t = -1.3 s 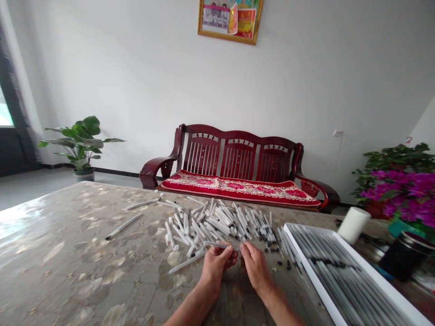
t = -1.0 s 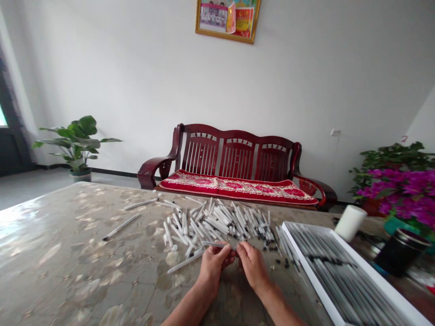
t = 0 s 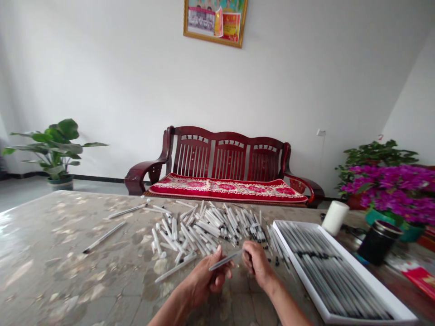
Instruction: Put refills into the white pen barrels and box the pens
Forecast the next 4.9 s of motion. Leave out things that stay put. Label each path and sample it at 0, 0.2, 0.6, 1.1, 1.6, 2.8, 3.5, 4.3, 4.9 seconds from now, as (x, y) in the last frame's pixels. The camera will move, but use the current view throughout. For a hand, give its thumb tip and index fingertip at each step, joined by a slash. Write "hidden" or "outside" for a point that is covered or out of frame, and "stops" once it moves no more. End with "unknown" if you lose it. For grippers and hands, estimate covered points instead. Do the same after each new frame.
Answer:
white pen: (226, 260) (230, 274) (286, 244) (250, 240) (228, 231) (229, 256) (228, 258) (224, 256) (218, 250)
translucent pen cap: hidden hidden hidden (172, 240) (178, 239) (208, 253) (209, 254) (211, 252) (205, 249)
left hand: (226, 249)/(232, 266) (235, 266)/(233, 280) (201, 236)/(198, 240) (180, 234)/(180, 236) (184, 231)/(183, 236) (212, 249)/(209, 252) (214, 249)/(211, 255) (217, 250)/(214, 252) (216, 247)/(213, 249)
right hand: (243, 243)/(249, 260) (241, 242)/(241, 257) (289, 247)/(281, 244) (249, 246)/(243, 240) (226, 234)/(225, 232) (232, 259)/(231, 255) (235, 261)/(231, 256) (228, 259)/(228, 259) (221, 257)/(223, 246)

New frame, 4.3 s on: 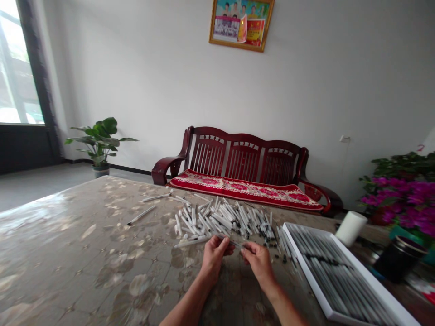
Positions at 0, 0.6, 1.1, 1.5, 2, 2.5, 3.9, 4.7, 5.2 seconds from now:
white pen: (236, 244) (232, 239) (294, 218) (298, 234) hidden hidden hidden hidden hidden
black ink refill: hidden hidden hidden hidden hidden hidden (251, 243) (239, 251) hidden
left hand: (231, 238)/(227, 240) (230, 236)/(227, 238) (229, 235)/(225, 230) (223, 232)/(219, 231) (222, 233)/(219, 233) (223, 233)/(221, 234) (216, 229)/(215, 233) (218, 228)/(216, 235) (232, 236)/(229, 240)
right hand: (239, 248)/(239, 248) (235, 243)/(235, 235) (291, 212)/(291, 220) (294, 230)/(298, 233) (256, 224)/(255, 226) (254, 230)/(252, 232) (256, 243)/(252, 241) (255, 259)/(247, 261) (233, 239)/(240, 242)

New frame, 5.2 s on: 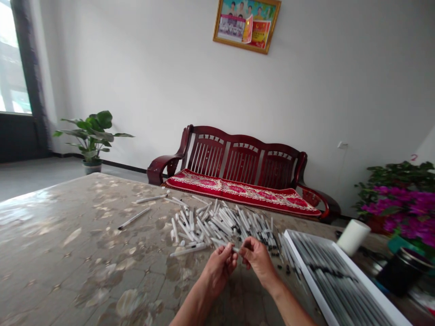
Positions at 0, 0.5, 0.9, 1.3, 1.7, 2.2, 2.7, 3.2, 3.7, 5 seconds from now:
white pen barrel: (226, 246) (215, 243) (216, 243) (218, 242) (218, 242) (224, 245) (226, 247) (225, 245) (225, 246) (237, 268)
small pen tip: hidden (249, 242) (244, 240) (238, 239) (237, 241) hidden hidden hidden hidden hidden
left hand: (233, 244)/(230, 249) (223, 241)/(221, 242) (225, 241)/(222, 241) (225, 242)/(222, 241) (227, 242)/(224, 242) (234, 245)/(229, 246) (236, 247)/(230, 247) (236, 247)/(229, 247) (237, 248)/(230, 248) (242, 254)/(243, 270)
right hand: (236, 248)/(242, 251) (252, 246)/(249, 246) (246, 242)/(242, 241) (236, 240)/(237, 238) (236, 243)/(236, 242) (241, 244)/(239, 255) (244, 246)/(242, 260) (243, 248)/(240, 258) (242, 248)/(241, 261) (248, 245)/(249, 260)

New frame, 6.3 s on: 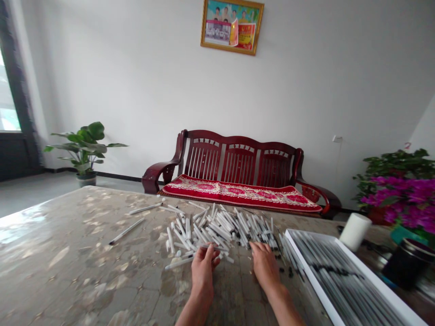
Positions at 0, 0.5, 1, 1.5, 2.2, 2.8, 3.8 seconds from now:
white pen barrel: (254, 245) (254, 252) (238, 254) (235, 255) (239, 246) (332, 256) (369, 280)
translucent pen cap: (210, 248) (212, 248) (215, 249) (219, 251) (224, 249) (329, 272) hidden
left hand: (216, 242)/(213, 247) (218, 243)/(215, 247) (221, 245)/(217, 250) (226, 249)/(223, 251) (230, 253)/(226, 247) (225, 256)/(225, 249) (225, 252)/(223, 248)
right hand: (257, 251)/(248, 243) (259, 255)/(252, 254) (245, 256)/(236, 249) (242, 257)/(235, 255) (248, 246)/(246, 245) (326, 241)/(330, 249) (371, 279)/(364, 280)

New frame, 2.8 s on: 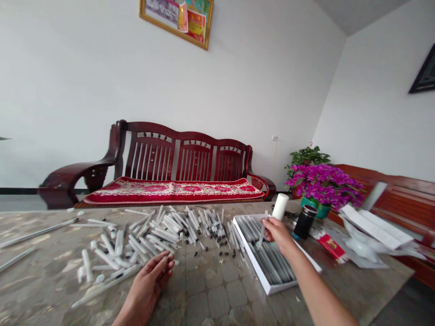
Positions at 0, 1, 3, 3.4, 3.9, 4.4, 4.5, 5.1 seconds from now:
white pen barrel: (262, 231) (286, 241) hidden hidden hidden hidden hidden hidden
white pen barrel: hidden hidden (155, 260) (151, 261) (157, 260) (168, 259) (168, 258) (157, 260)
black ink refill: hidden hidden (211, 238) (188, 263) (193, 261) hidden hidden hidden
left hand: (168, 261)/(168, 254) (167, 257)/(165, 253) (162, 253)/(159, 255) (155, 254)/(155, 258) (162, 251)/(160, 257) (178, 252)/(176, 260) (175, 252)/(174, 259) (169, 253)/(164, 255)
right hand: (259, 219)/(262, 225) (287, 239)/(283, 242) (211, 241)/(208, 241) (202, 266)/(193, 268) (206, 264)/(195, 266) (181, 256)/(186, 255) (186, 247)/(187, 252) (197, 255)/(193, 256)

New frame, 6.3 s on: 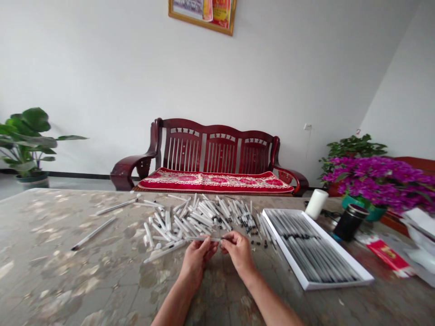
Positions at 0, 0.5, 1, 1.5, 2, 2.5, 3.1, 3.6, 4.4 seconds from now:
white pen barrel: (205, 239) (204, 239) (203, 239) (203, 240) (204, 240) (207, 242) (206, 241) (214, 246) (249, 228)
left hand: (212, 238)/(209, 237) (211, 237)/(208, 238) (212, 235)/(208, 239) (213, 236)/(208, 239) (214, 236)/(211, 240) (215, 236)/(211, 241) (215, 237)/(211, 241) (219, 239)/(222, 250) (205, 232)/(201, 236)
right hand: (219, 238)/(223, 239) (219, 240)/(222, 241) (221, 242)/(221, 243) (223, 241)/(221, 244) (222, 239)/(221, 247) (224, 236)/(222, 250) (221, 238)/(222, 249) (230, 234)/(235, 252) (252, 231)/(244, 224)

